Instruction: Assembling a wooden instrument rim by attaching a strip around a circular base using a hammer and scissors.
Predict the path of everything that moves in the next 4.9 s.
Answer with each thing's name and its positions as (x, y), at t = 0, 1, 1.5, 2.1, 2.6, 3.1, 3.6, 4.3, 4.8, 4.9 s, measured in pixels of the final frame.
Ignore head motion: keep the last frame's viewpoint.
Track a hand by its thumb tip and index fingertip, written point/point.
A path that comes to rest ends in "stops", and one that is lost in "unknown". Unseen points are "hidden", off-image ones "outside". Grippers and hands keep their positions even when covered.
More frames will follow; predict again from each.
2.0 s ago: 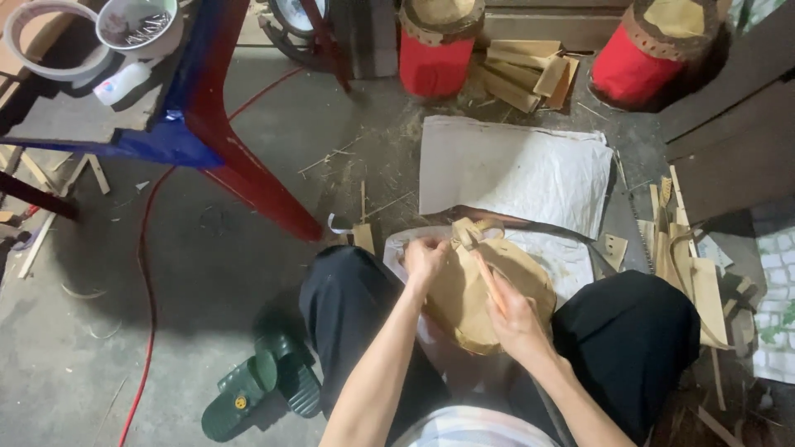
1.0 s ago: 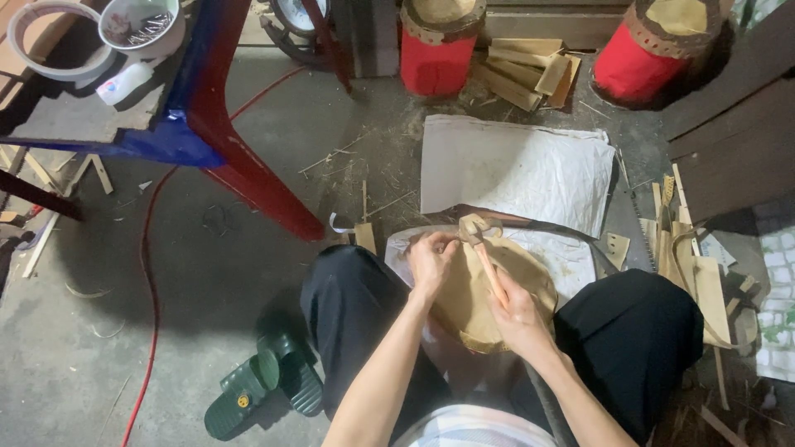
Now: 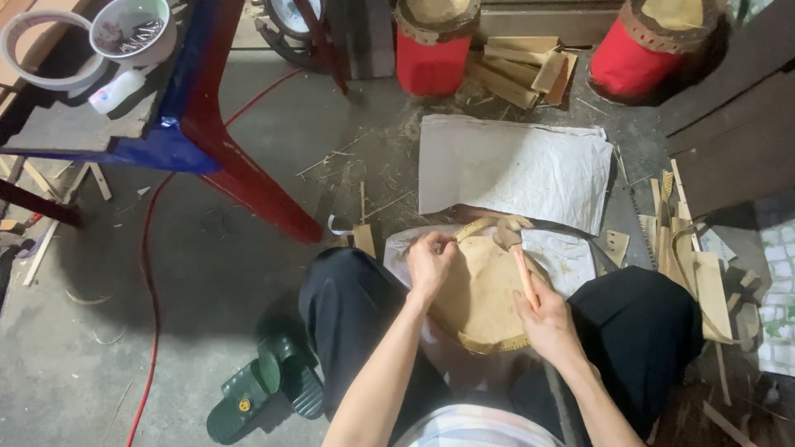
claw hammer with wooden handle: (523, 271) (525, 276) (525, 275) (491, 272) (479, 269) stops
right hand: (515, 296)/(520, 273) (520, 301)/(520, 279) (519, 301)/(520, 282) (490, 297)/(490, 274) (484, 290)/(481, 270) (480, 290)/(475, 269) (484, 291)/(482, 258) (483, 293)/(484, 270) (481, 290)/(476, 258) (477, 288)/(471, 254)

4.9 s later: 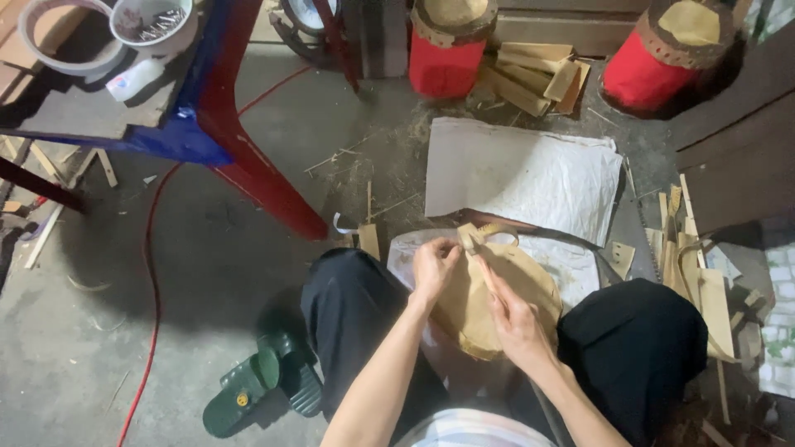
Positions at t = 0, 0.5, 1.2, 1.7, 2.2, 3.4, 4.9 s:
claw hammer with wooden handle: (484, 272) (511, 279) (501, 277) (499, 276) (484, 274) (501, 279) (500, 281)
right hand: (486, 294)/(480, 259) (515, 299)/(516, 270) (508, 301)/(510, 271) (506, 303)/(506, 272) (490, 296)/(485, 263) (506, 300)/(506, 273) (504, 304)/(505, 275)

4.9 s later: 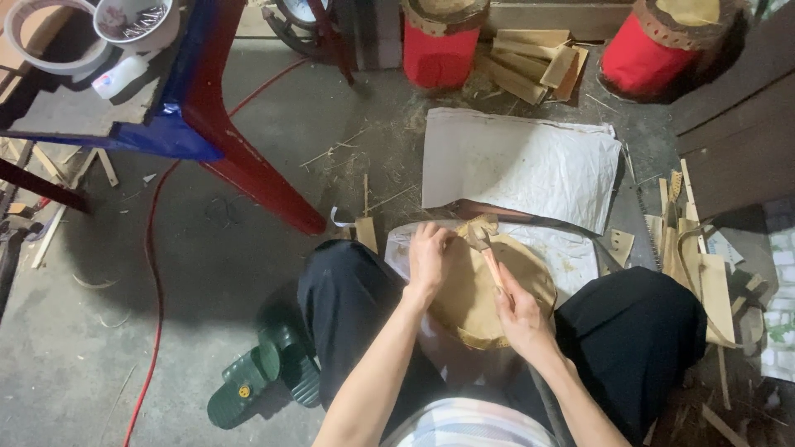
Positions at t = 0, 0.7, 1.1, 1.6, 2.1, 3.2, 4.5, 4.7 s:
claw hammer with wooden handle: (494, 269) (576, 264) (731, 301) hidden hidden hidden hidden hidden
blue-handled scissors: hidden (628, 270) (628, 270) (628, 270) (628, 270) (620, 269) (557, 308) (540, 306)
perforated tan strip: (482, 220) (481, 223) (484, 220) (502, 218) (523, 215) (485, 219) stops
round drum with tan hide top: (489, 289) (489, 288) (493, 287) (495, 288) (505, 284) (491, 286) stops
left hand: (458, 238)/(454, 235) (394, 231)/(402, 231) (453, 235)/(448, 230) (460, 235)/(458, 233) (478, 231)/(474, 229) (432, 229)/(432, 223) (459, 231)/(462, 230) (459, 231)/(461, 234)
right hand: (498, 292)/(500, 263) (576, 284)/(577, 262) (711, 316)/(740, 293) (659, 363)/(654, 364) (622, 356)/(637, 344) (659, 293)/(655, 292) (565, 303)/(540, 323) (527, 320)/(533, 332)

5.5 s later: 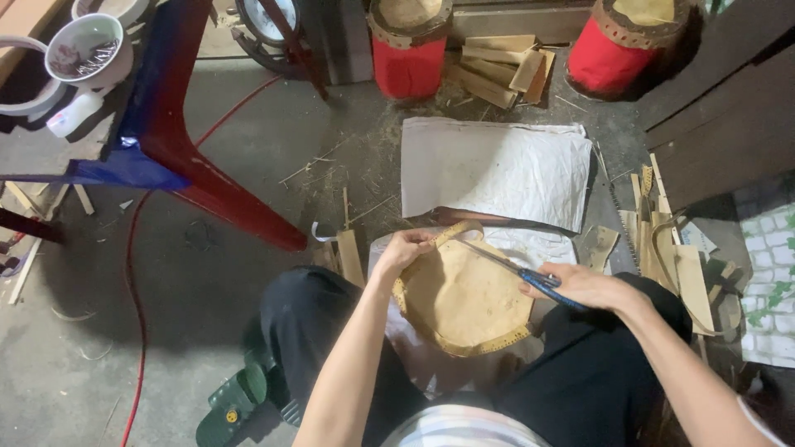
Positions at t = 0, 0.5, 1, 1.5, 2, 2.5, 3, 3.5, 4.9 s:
blue-handled scissors: (522, 273) (524, 248) (500, 241) (493, 241) (492, 243) (492, 245) (492, 248) (485, 249) (484, 252)
right hand: (516, 288)/(539, 291) (523, 269)/(539, 258) (506, 259)/(517, 246) (498, 261)/(513, 242) (497, 264)/(521, 247) (506, 264)/(526, 253) (493, 270)/(515, 255) stops

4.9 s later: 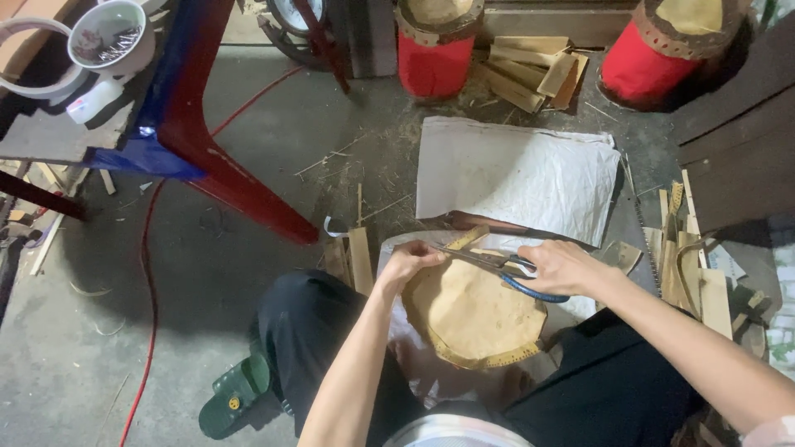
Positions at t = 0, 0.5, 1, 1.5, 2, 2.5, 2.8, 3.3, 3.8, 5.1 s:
blue-handled scissors: (501, 266) (495, 261) (495, 263) (556, 232) (596, 301) (596, 350) (591, 356) hidden hidden hidden
perforated tan strip: (472, 235) (472, 234) (470, 233) (542, 260) (542, 260) (542, 260) (542, 260) (534, 264) (529, 263) (488, 217)
left hand: (449, 260)/(437, 255) (450, 259)/(436, 255) (448, 260)/(436, 256) (445, 253)/(440, 247) (443, 255)/(449, 248) (426, 235)/(433, 241) (421, 242)/(422, 240) (418, 227)/(422, 225) (417, 225)/(421, 221) (477, 243)/(484, 232)
right hand: (508, 285)/(534, 275) (493, 281)/(522, 270) (498, 283)/(523, 278) (539, 251)/(557, 262) (597, 304)/(602, 317) (610, 335)/(621, 343) (581, 293)/(580, 287) (556, 273)/(556, 257) (560, 275)/(565, 262) (467, 300)/(477, 277)

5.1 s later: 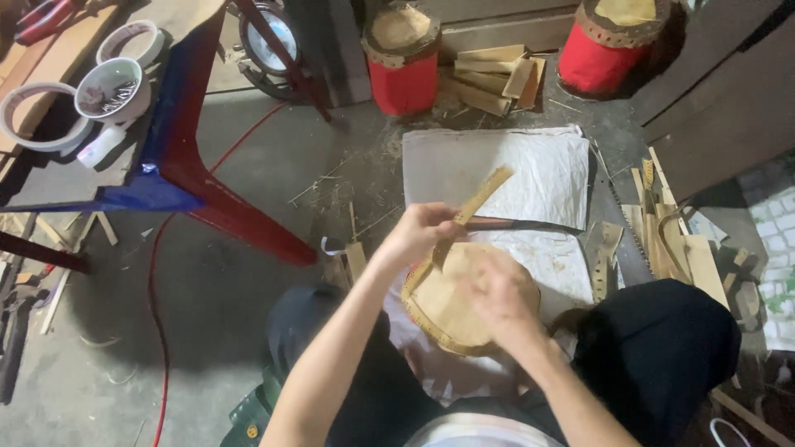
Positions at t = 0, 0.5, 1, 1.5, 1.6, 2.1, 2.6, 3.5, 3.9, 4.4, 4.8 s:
perforated tan strip: (471, 207) (485, 241) (491, 256) (496, 254) (495, 255) (493, 253) (493, 259) (490, 255) (478, 252) (467, 250) (466, 250)
left hand: (462, 229)/(467, 219) (452, 242)/(454, 242) (452, 245)/(454, 230) (458, 242)/(458, 234) (452, 245)/(453, 235) (440, 241)/(448, 239) (452, 249)/(449, 244) (450, 245)/(448, 243) (452, 245)/(450, 241) (434, 253)/(436, 243) (436, 254)/(439, 244)
right hand: (461, 284)/(468, 262) (519, 251)/(513, 240) (522, 279)/(525, 267) (527, 282)/(532, 270) (527, 283)/(531, 272) (530, 286)/(533, 273) (529, 287)/(532, 272) (523, 271)/(525, 263) (468, 251)/(473, 239) (472, 253)/(467, 244) (471, 249)/(466, 242)

